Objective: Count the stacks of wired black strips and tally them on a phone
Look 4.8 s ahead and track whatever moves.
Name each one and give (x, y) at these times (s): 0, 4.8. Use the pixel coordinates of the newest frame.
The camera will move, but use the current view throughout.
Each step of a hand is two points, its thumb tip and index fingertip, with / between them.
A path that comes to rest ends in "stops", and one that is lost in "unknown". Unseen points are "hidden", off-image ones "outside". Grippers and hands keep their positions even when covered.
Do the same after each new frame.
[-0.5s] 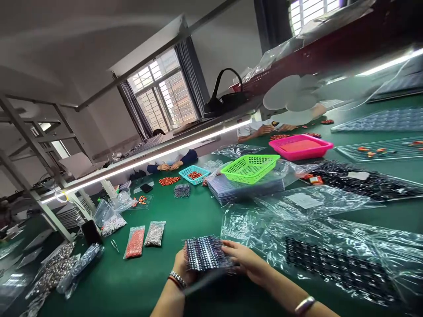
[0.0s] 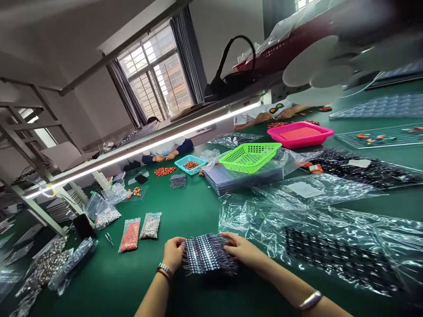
stack of wired black strips: (178, 180) (151, 271)
left hand: (188, 242)/(190, 243) (92, 227)/(87, 227)
right hand: (224, 247)/(215, 236) (166, 272)/(177, 261)

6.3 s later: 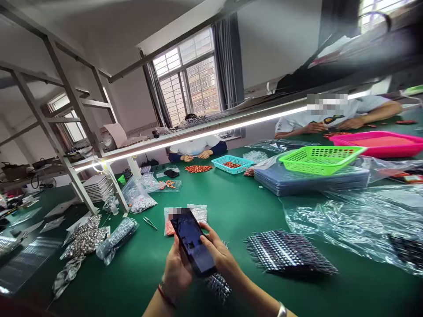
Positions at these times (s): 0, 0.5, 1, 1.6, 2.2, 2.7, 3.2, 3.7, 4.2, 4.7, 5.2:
left hand: (177, 235)/(194, 233) (182, 235)/(208, 239) (181, 235)/(202, 236) (193, 253)/(198, 236) (192, 255)/(195, 233) (195, 258)/(198, 233) (198, 263)/(199, 234) (194, 255)/(197, 236) (191, 244)/(201, 242) (199, 262)/(199, 235) (200, 264)/(199, 234)
right hand: (201, 234)/(198, 223) (205, 241)/(203, 226) (204, 249)/(204, 227) (203, 251)/(204, 228) (204, 256)/(202, 226) (204, 247)/(204, 227) (202, 248)/(205, 229) (205, 245)/(206, 229) (205, 248)/(206, 230) stops

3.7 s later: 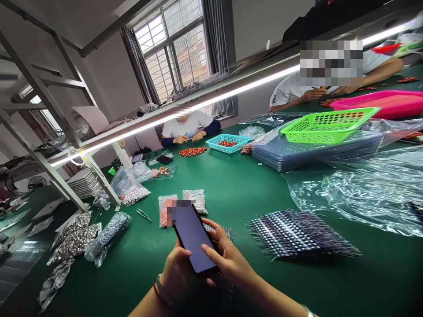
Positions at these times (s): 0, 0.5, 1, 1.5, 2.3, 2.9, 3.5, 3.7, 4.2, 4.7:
left hand: (190, 251)/(193, 228) (186, 240)/(198, 234) (197, 262)/(194, 228) (198, 264)/(194, 227) (197, 257)/(195, 230) (193, 257)/(193, 228) (198, 261)/(195, 230) (198, 257)/(194, 228) (194, 258)/(194, 230) (194, 257)/(194, 231)
right hand: (202, 241)/(202, 220) (202, 245)/(202, 221) (204, 250)/(201, 220) (202, 248)/(201, 220) (203, 241)/(203, 221) (206, 247)/(200, 219) (199, 243)/(204, 222) (202, 242)/(205, 223) stops

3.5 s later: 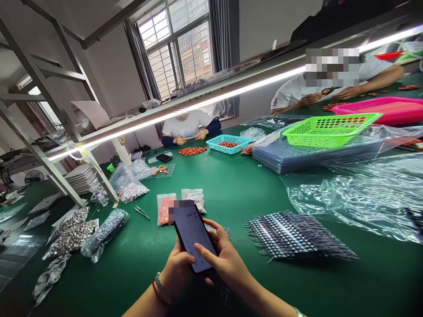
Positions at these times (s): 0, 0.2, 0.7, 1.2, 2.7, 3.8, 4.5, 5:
black smartphone: (194, 239) (194, 237) (192, 238) (192, 238) (192, 238) (190, 232) (183, 228) (183, 228)
left hand: (195, 260)/(193, 228) (195, 255)/(192, 227) (191, 256)/(192, 229) (191, 255)/(192, 229) (192, 254)/(191, 227) (190, 250)/(186, 224) (184, 240)/(177, 218) (184, 239)/(179, 221)
right hand: (197, 242)/(203, 221) (200, 240)/(203, 222) (202, 241)/(201, 219) (202, 242)/(201, 219) (201, 242)/(201, 219) (202, 241)/(198, 214) (313, 257)/(255, 210) outside/(328, 226)

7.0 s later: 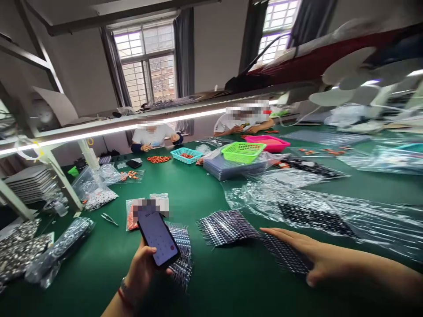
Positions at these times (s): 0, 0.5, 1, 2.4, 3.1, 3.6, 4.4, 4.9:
stack of wired black strips: (227, 227) (227, 227) (227, 227) (225, 220) (221, 226) (219, 224) (226, 232) (226, 232)
left hand: (156, 246)/(153, 227) (152, 243)/(157, 231) (152, 241)/(157, 232) (154, 239)/(153, 228) (153, 238)/(152, 227) (153, 238)/(152, 227) (151, 242)/(156, 229) (149, 240)/(157, 231)

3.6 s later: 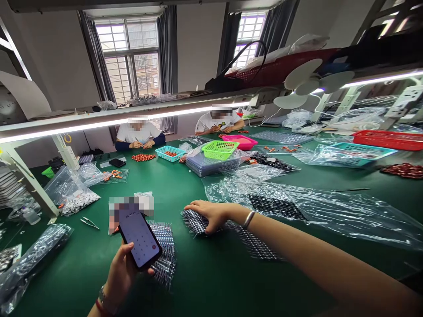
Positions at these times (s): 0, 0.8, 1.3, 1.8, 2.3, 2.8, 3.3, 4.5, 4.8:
stack of wired black strips: (202, 220) (211, 225) stops
black smartphone: (139, 237) (144, 242) (140, 239) (117, 229) (112, 232) (115, 232) (117, 232) (110, 253) (98, 309)
left hand: (137, 241)/(137, 228) (135, 244)/(141, 231) (133, 243)/(142, 232) (112, 234)/(118, 224) (106, 232)/(116, 226) (108, 232)/(118, 227) (110, 232)/(120, 227) (100, 245)/(116, 244) (89, 293)/(101, 296)
right hand: (211, 234)/(185, 209) (180, 226)/(173, 213) (173, 227)/(163, 222) (170, 235)/(158, 222) (160, 250)/(143, 235) (159, 266)/(147, 235) (160, 257)/(149, 236) (178, 248)/(161, 241) (173, 233)/(160, 228)

